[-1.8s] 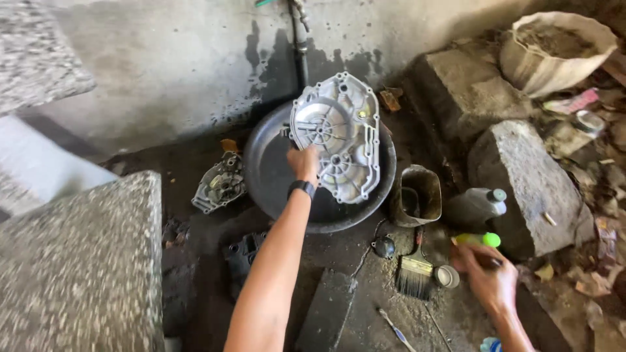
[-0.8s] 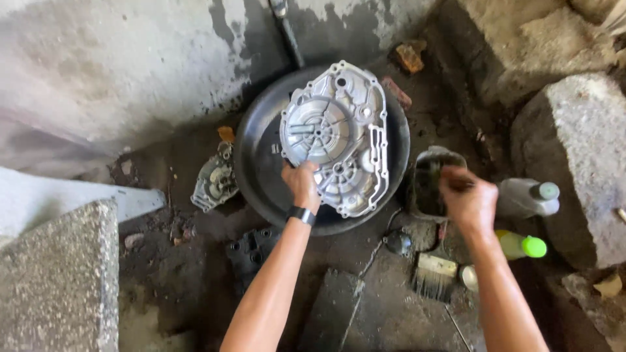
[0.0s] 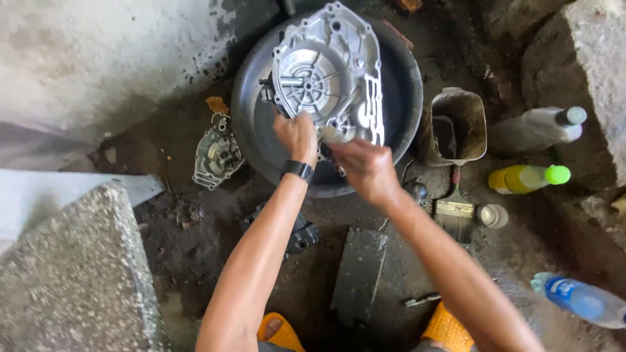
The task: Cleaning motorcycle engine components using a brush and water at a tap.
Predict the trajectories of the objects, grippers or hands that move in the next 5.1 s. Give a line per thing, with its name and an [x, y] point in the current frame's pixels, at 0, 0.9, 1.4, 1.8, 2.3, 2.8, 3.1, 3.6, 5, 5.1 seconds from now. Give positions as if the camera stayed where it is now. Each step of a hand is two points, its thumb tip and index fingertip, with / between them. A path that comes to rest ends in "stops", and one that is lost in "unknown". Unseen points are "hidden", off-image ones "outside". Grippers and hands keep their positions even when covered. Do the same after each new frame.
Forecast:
large silver engine cover: [330, 82] [329, 88] [335, 95] [339, 90] [336, 92] [335, 96] [341, 98] [340, 97] [332, 96] [335, 89]
brown-handled brush with pale bristles: [344, 146] [343, 160] [348, 151] [349, 146] [356, 142] [343, 154] [368, 134] [346, 152] [374, 140] [361, 154]
left hand: [299, 113]/[279, 92] [299, 122]/[291, 111] [305, 125]/[301, 120] [308, 121]/[301, 106] [305, 124]/[305, 128] [307, 120]/[298, 107] [312, 117]/[298, 105] [310, 121]/[298, 105] [307, 126]/[286, 107] [305, 125]/[287, 106]
right hand: [350, 150]/[340, 143] [356, 154]/[338, 152] [346, 147]/[331, 139] [341, 156]/[336, 142] [351, 145]/[346, 138] [343, 147]/[341, 139] [342, 137]/[345, 129] [348, 144]/[344, 135] [360, 140]/[362, 143] [362, 142]/[364, 145]

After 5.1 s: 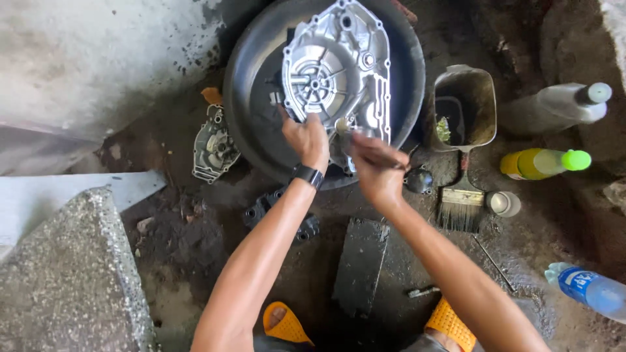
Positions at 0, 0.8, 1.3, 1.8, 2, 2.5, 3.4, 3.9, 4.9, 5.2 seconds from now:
large silver engine cover: [338, 80] [333, 97] [341, 83] [339, 84] [313, 88] [338, 160] [353, 153] [357, 154] [361, 157] [364, 155]
brown-handled brush with pale bristles: [366, 149] [387, 131] [364, 143] [350, 134] [470, 89] [441, 113] [344, 147] [342, 172] [346, 179] [342, 179]
left hand: [308, 118]/[289, 99] [306, 121]/[291, 102] [311, 114]/[291, 95] [307, 110]/[289, 90] [285, 116]/[279, 113] [321, 190]/[307, 175] [338, 191]/[328, 180] [338, 187]/[326, 177] [343, 193]/[330, 175] [344, 191]/[331, 175]
right hand: [367, 136]/[369, 139] [381, 124]/[378, 114] [357, 144]/[350, 129] [347, 135]/[347, 126] [452, 81]/[456, 71] [441, 110]/[451, 115] [335, 157]/[328, 142] [339, 179]/[335, 178] [347, 185]/[337, 174] [339, 185]/[330, 173]

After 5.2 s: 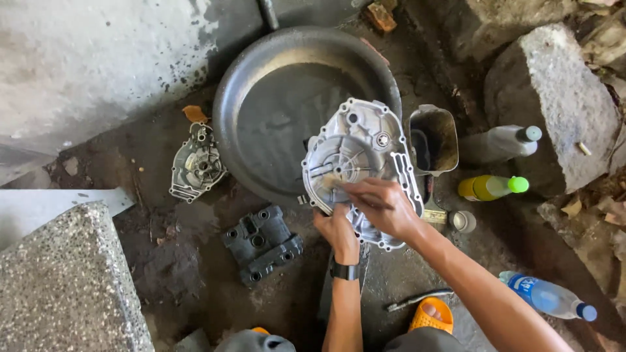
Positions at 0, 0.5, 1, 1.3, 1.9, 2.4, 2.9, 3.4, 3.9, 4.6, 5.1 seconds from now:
large silver engine cover: [362, 170] [370, 171] [374, 169] [371, 169] [367, 169] [379, 168] [375, 168] [388, 183] [390, 168] [401, 177] [371, 174]
brown-handled brush with pale bristles: [356, 193] [358, 194] [361, 195] [358, 187] [357, 198] [348, 181] [356, 183] [347, 123] [317, 139] [331, 142] [371, 192]
left hand: [343, 204]/[329, 188] [348, 204]/[334, 187] [352, 203]/[338, 186] [351, 203]/[339, 189] [349, 205]/[341, 192] [354, 199]/[349, 188] [355, 204]/[347, 193] [360, 207]/[334, 177] [357, 201]/[343, 183] [362, 214]/[350, 189] [344, 207]/[333, 188]
right hand: [352, 198]/[344, 186] [351, 199]/[347, 188] [353, 199]/[349, 191] [355, 192]/[347, 183] [354, 197]/[342, 181] [345, 176]/[340, 173] [352, 178]/[348, 173] [340, 127]/[338, 123] [299, 165]/[300, 158] [311, 164]/[314, 161] [355, 196]/[357, 176]

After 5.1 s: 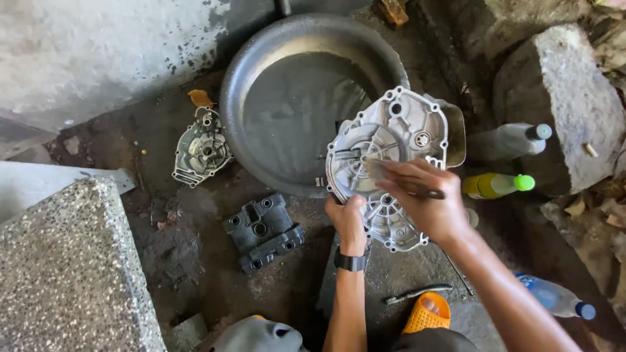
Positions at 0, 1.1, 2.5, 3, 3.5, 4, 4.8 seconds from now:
large silver engine cover: [388, 166] [393, 156] [397, 158] [384, 159] [381, 159] [380, 156] [392, 168]
brown-handled brush with pale bristles: [399, 182] [381, 159] [382, 175] [399, 170] [405, 160] [407, 162] [395, 160]
left hand: [360, 198]/[348, 179] [364, 194]/[356, 184] [370, 197]/[340, 166] [360, 195]/[333, 166] [361, 195]/[332, 168] [358, 192]/[343, 172] [366, 201]/[352, 179]
right hand: [382, 185]/[386, 165] [374, 153]/[372, 144] [384, 169]/[381, 163] [389, 162]/[390, 154] [394, 162]/[394, 154] [391, 155]/[392, 152] [384, 167]/[382, 162]

